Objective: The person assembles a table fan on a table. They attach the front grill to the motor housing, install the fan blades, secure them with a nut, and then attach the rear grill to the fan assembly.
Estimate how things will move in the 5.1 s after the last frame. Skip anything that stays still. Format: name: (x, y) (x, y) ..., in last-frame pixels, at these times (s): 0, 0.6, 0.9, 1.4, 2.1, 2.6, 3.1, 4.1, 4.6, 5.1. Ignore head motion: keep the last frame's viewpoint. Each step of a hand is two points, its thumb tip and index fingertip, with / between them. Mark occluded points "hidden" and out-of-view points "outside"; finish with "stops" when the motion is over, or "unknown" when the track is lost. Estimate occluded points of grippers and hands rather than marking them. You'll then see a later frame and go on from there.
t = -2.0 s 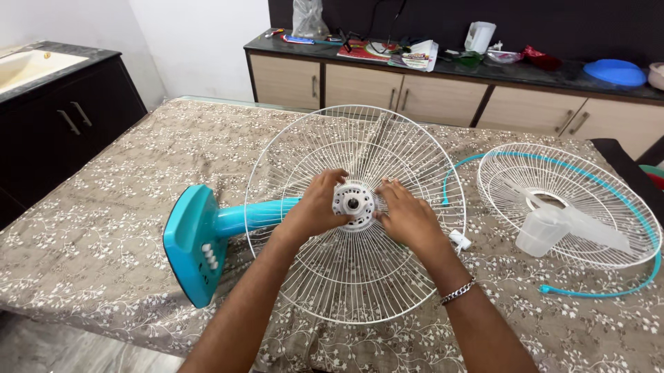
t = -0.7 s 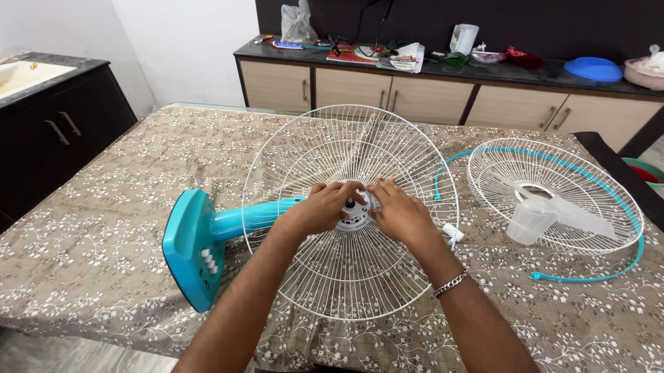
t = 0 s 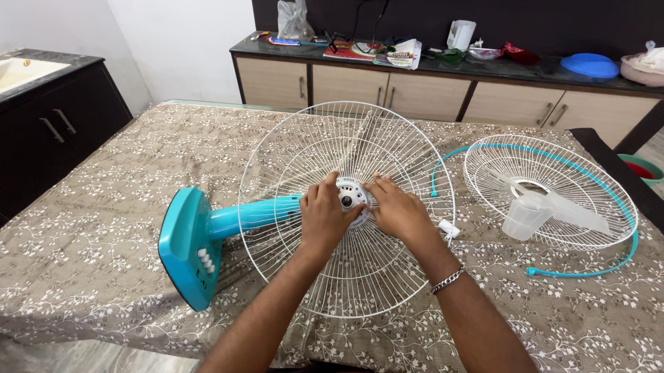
left hand: (364, 210)/(335, 174) (359, 205)/(343, 181) (352, 216)/(349, 188) (347, 221)/(341, 176) (340, 212)/(340, 171) (364, 220)/(345, 181) (357, 218)/(347, 184) (343, 229)/(342, 185) (345, 227)/(336, 196) (337, 230)/(343, 201)
right hand: (367, 209)/(364, 185) (363, 212)/(363, 184) (364, 213)/(364, 184) (364, 214)/(366, 185) (362, 215)/(365, 185) (363, 217)/(365, 186) (363, 220)/(365, 187) (352, 226)/(360, 192) (346, 216)/(349, 207) (348, 217)/(347, 211)

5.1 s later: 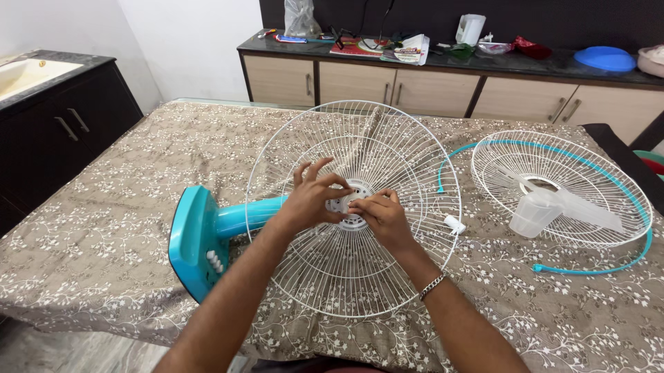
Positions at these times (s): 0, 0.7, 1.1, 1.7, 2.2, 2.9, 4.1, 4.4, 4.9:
teal table fan with white wire grill: (312, 209) (313, 210) (312, 210) (312, 209) (314, 209) (313, 207) (306, 186) (309, 190) (309, 192)
white plastic grill lock nut: (351, 204) (352, 207) (352, 207) (353, 208) (355, 207) (354, 204) (344, 186) stops
left hand: (343, 226)/(349, 197) (359, 224)/(347, 192) (371, 220)/(351, 194) (357, 229)/(361, 201) (348, 227)/(364, 207) (277, 174)/(253, 157) (249, 165)/(255, 160) (253, 169)/(260, 163) (243, 204)/(261, 197)
right hand: (354, 214)/(353, 208) (354, 215)/(354, 208) (356, 213)/(355, 206) (355, 215)/(356, 208) (357, 215)/(358, 209) (445, 195)/(473, 184) (439, 199)/(425, 205) (447, 204)/(431, 212) (498, 201)/(504, 206)

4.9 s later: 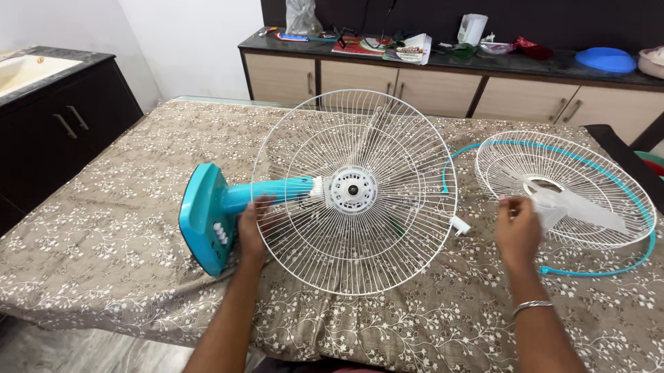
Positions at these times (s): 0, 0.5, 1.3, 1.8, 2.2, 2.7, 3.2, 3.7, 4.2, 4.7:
translucent three-blade fan propeller: (553, 205) (563, 204) (591, 111) (367, 191) (354, 196) (356, 189) stops
black blade cap nut: hidden hidden hidden (543, 207) (543, 207) (543, 207) (543, 207) (541, 207) (540, 207) (516, 164)
left hand: (249, 204)/(266, 196) (248, 208)/(272, 209) (244, 213)/(260, 208) (237, 211)/(255, 208) (240, 210)/(257, 207) (241, 209)/(257, 209) (241, 210)/(257, 208) (240, 211)/(256, 209) (239, 209)/(253, 206) (246, 215)/(245, 214)
right hand: (502, 201)/(507, 207) (531, 206)/(591, 199) (588, 159)/(584, 156) (412, 206)/(404, 201) (394, 208)/(391, 202) (390, 200)/(391, 197) (402, 191)/(408, 180) (521, 185)/(542, 178) (517, 215)/(539, 206) (513, 160)/(519, 161)

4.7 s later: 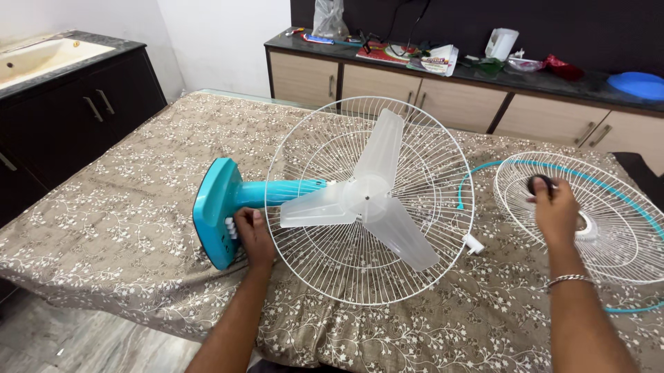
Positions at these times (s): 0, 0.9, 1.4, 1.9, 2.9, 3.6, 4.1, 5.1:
black blade cap nut: (539, 185) (367, 195) stops
left hand: (256, 212)/(255, 212) (363, 209)/(372, 183) (372, 206)/(370, 187) (381, 203)/(363, 184) (381, 199)/(373, 179) (368, 211)/(357, 196) (384, 195)/(376, 183) (373, 206)/(370, 185)
right hand: (536, 180)/(542, 181) (369, 200)/(370, 180) (379, 216)/(402, 189) (380, 232)/(394, 228) (391, 219)/(403, 218) (394, 214)/(407, 211) (390, 213)/(404, 198) (376, 239)/(396, 239)

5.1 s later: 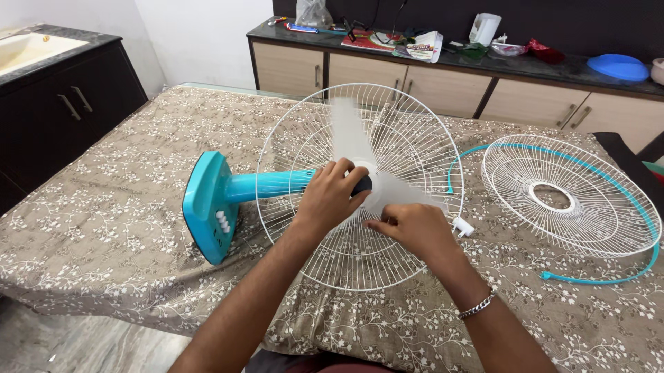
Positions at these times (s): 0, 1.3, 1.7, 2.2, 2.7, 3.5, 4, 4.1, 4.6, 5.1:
left hand: (364, 195)/(361, 174) (359, 199)/(371, 181) (372, 195)/(351, 180) (357, 202)/(373, 185) (371, 195)/(356, 178) (361, 197)/(364, 182) (367, 196)/(361, 180) (367, 197)/(360, 175) (370, 191)/(346, 181) (371, 184)/(347, 185)
right hand: (368, 228)/(387, 226) (380, 165)/(373, 155) (377, 217)/(374, 223) (379, 187)/(388, 177) (362, 237)/(377, 238) (396, 206)/(393, 210) (355, 228)/(363, 238) (369, 212)/(379, 226) (388, 169)/(387, 159) (396, 200)/(399, 200)

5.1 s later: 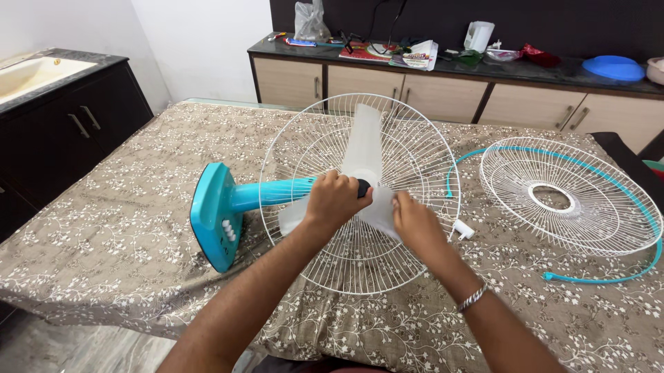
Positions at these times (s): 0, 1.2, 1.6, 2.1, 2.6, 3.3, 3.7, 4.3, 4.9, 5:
teal table fan with white wire grill: (320, 193) (320, 193) (320, 193) (317, 194) (310, 183) (197, 136) (136, 159) (126, 172) (134, 188) (134, 188)
translucent three-blade fan propeller: (360, 190) (357, 189) (358, 191) (358, 191) (346, 168) (174, 99) (77, 174) (71, 194) (65, 195) (65, 195)
black blade cap nut: (361, 189) (358, 188) (358, 191) (358, 191) (346, 165) (161, 103) (84, 193) (77, 207) (53, 207) hidden
left hand: (370, 190)/(346, 192) (369, 187)/(345, 199) (334, 192)/(318, 198) (238, 193)/(226, 181) (222, 204)/(211, 185) (161, 211)/(163, 207) (178, 229)/(166, 218) (177, 228)/(164, 221) (257, 234)/(234, 224) (275, 230)/(261, 222)
right hand: (396, 205)/(399, 205) (329, 235)/(341, 230) (337, 263)/(344, 254) (421, 249)/(427, 250) (432, 222)/(427, 210) (275, 90)/(295, 40) (187, 129)/(136, 115) (178, 206)/(159, 173) (493, 174)/(509, 170) (557, 201)/(573, 200)

